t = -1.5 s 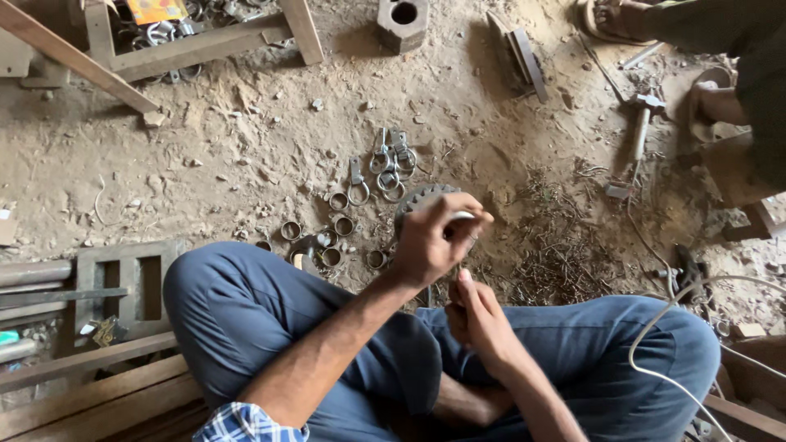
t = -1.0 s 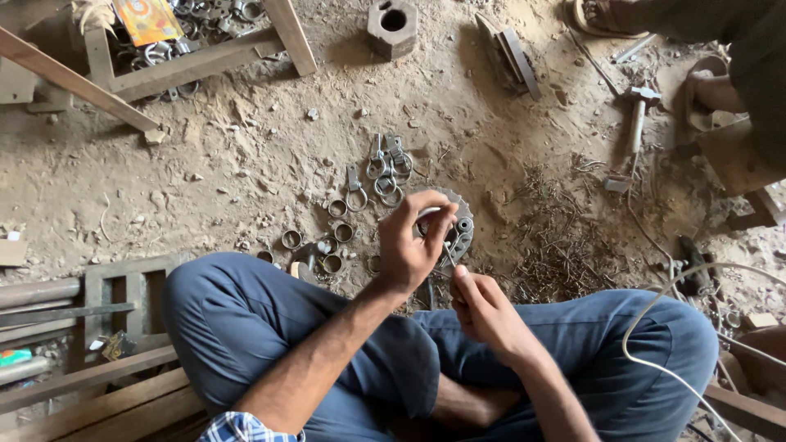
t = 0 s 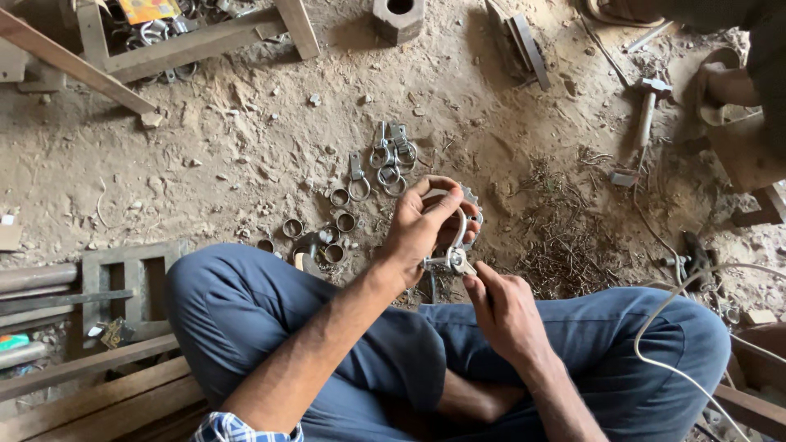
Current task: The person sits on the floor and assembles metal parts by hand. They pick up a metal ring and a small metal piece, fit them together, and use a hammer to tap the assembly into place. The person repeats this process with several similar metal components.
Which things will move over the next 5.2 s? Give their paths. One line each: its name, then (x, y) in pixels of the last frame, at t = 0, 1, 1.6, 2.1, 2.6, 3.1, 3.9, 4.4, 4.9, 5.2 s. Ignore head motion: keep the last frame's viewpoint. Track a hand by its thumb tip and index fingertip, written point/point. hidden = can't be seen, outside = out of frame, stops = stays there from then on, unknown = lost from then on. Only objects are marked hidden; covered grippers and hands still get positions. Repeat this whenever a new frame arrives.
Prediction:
silver ring clamp with bolt: (443, 226) (455, 229) (449, 210) (453, 218) (476, 223) (455, 239) (441, 231) (459, 236) (420, 203) (413, 201)
small open-ended wrench: (470, 273) (454, 268) (460, 258) (507, 244) (535, 251) (497, 257) (526, 288) (502, 273) (488, 247) (471, 258)
left hand: (458, 192)/(462, 193) (488, 214)/(468, 207) (473, 202)/(469, 191) (451, 177)/(468, 182) (472, 212)/(477, 200) (476, 210)/(469, 218) (421, 180)/(444, 208) (452, 189)/(465, 209) (428, 172)/(434, 176) (421, 173)/(424, 172)
right hand: (467, 276)/(475, 285) (460, 263)/(461, 300) (467, 258)/(469, 291) (494, 247)/(483, 260) (499, 249)/(491, 248) (457, 271)/(458, 259) (479, 271)/(486, 262) (472, 269)/(478, 250) (477, 260)/(472, 238) (471, 268)/(466, 247)

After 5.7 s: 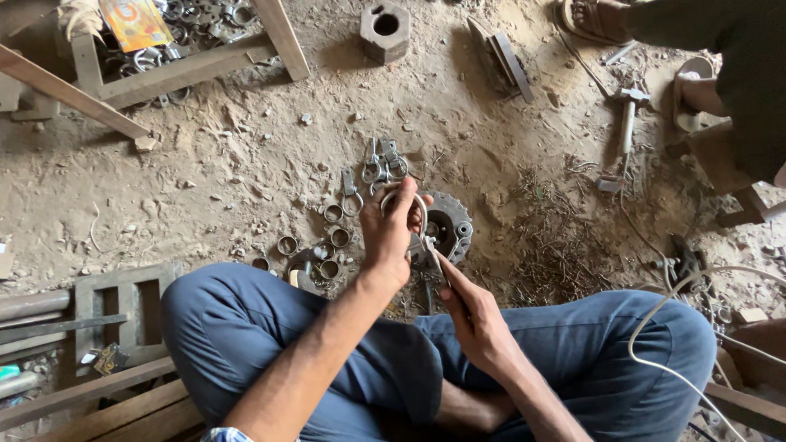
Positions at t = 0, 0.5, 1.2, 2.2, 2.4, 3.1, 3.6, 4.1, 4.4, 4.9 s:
silver ring clamp with bolt: (405, 217) (412, 212) (436, 236) (430, 234) (433, 225) (423, 230) (416, 225) (419, 231) (421, 235) (423, 242)
small open-ended wrench: (438, 270) (442, 273) (459, 276) (442, 276) (454, 270) (446, 277) (470, 272) (464, 276) (461, 278) (455, 283)
left hand: (411, 181)/(417, 189) (415, 180)/(425, 186) (452, 202)/(454, 222) (452, 218)/(452, 219) (432, 199)/(443, 210) (423, 186)/(439, 206) (420, 184)/(433, 208) (470, 251)/(470, 242) (462, 242)/(465, 238) (401, 198)/(424, 209)
right hand: (444, 291)/(440, 251) (445, 296)/(445, 257) (473, 293)/(452, 254) (443, 289)/(435, 265) (451, 274)/(441, 294) (443, 289)/(450, 290) (467, 277)/(476, 283) (451, 281)/(444, 310) (446, 289)/(432, 294) (452, 291)/(464, 299)

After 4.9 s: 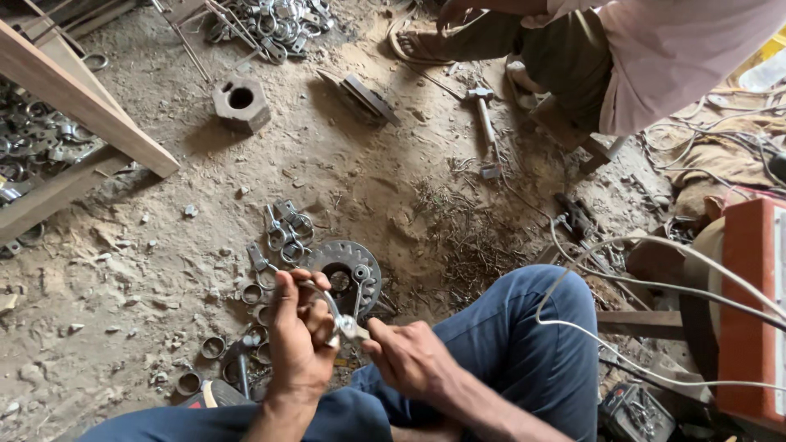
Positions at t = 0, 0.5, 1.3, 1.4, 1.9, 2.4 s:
silver ring clamp with bolt: (317, 311) (304, 303) (302, 299) (302, 299) (301, 297) (311, 302)
small open-ended wrench: (364, 335) (365, 318) (359, 317) (358, 317) (355, 317) (359, 322)
left hand: (279, 276)/(306, 278) (299, 274)/(322, 281) (369, 328)/(361, 314) (354, 318)/(350, 310) (275, 267)/(297, 272) (327, 282)/(340, 284)
right hand: (362, 345)/(379, 346) (370, 330)/(380, 349) (377, 332)/(370, 336) (369, 332)/(362, 338) (355, 326)/(367, 351) (364, 329)/(370, 353)

